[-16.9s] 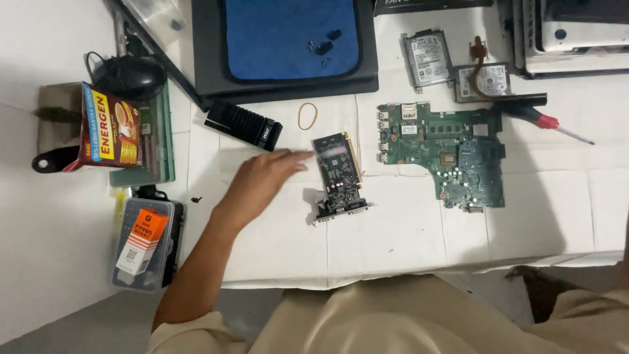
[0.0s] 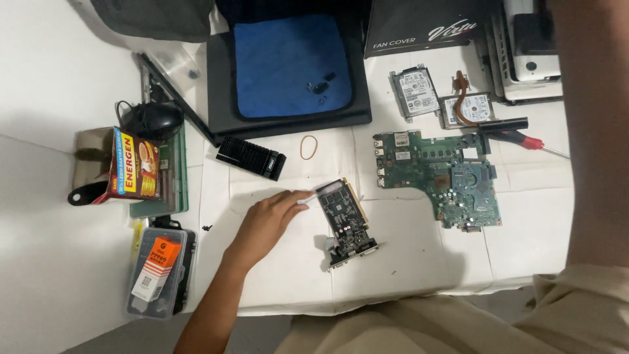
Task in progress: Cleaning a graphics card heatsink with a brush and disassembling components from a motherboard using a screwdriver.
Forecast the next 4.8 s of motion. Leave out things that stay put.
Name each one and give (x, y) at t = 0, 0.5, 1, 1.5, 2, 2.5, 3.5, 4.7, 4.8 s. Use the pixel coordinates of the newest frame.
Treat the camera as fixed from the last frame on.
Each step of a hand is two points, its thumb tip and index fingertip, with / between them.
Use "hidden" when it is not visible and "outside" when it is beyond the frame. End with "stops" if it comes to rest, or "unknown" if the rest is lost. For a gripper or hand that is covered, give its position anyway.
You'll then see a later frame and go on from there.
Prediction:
small black graphics card: (346, 222) (346, 222) (346, 222) (346, 222) (346, 227) (342, 224) (343, 222) (341, 196) (344, 198)
toothbrush: (306, 199) (316, 208) (314, 211) (346, 204) (371, 189) (374, 191) (374, 195) (386, 166) (390, 169)
left hand: (308, 209)/(315, 199) (311, 216)/(320, 207) (307, 221)/(318, 208) (350, 215)/(358, 208) (355, 228)/(343, 187) (340, 250)/(334, 189) (339, 243)/(332, 200) (317, 193)/(319, 185) (317, 191)/(320, 186)

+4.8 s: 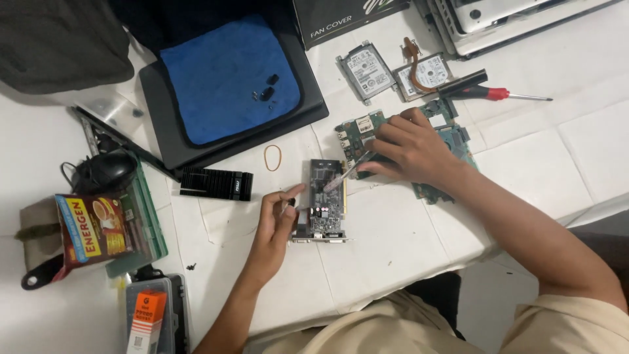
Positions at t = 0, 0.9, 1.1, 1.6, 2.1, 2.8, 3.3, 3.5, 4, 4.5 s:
small black graphics card: (324, 202) (344, 177) (344, 179) (348, 171) (350, 169) (337, 160) (339, 160) (339, 160) (341, 161) (345, 164)
toothbrush: (360, 163) (365, 156) (367, 151) (377, 137) (367, 158) (374, 164) (385, 139) (385, 138) (378, 155) (390, 121)
left hand: (289, 208)/(292, 200) (319, 172)/(324, 158) (347, 193)/(334, 164) (351, 202)/(340, 170) (347, 201)/(334, 162) (338, 193)/(321, 150) (336, 193)/(320, 147) (333, 193)/(318, 148) (335, 196)/(324, 149) (339, 194)/(326, 151)
right hand: (355, 170)/(371, 150) (368, 156)/(376, 139) (371, 150)/(377, 137) (376, 142)/(395, 126) (367, 150)/(390, 131) (376, 159)/(396, 140) (382, 142)/(405, 125) (383, 140)/(403, 121) (379, 148)/(397, 128) (389, 125)/(417, 110)

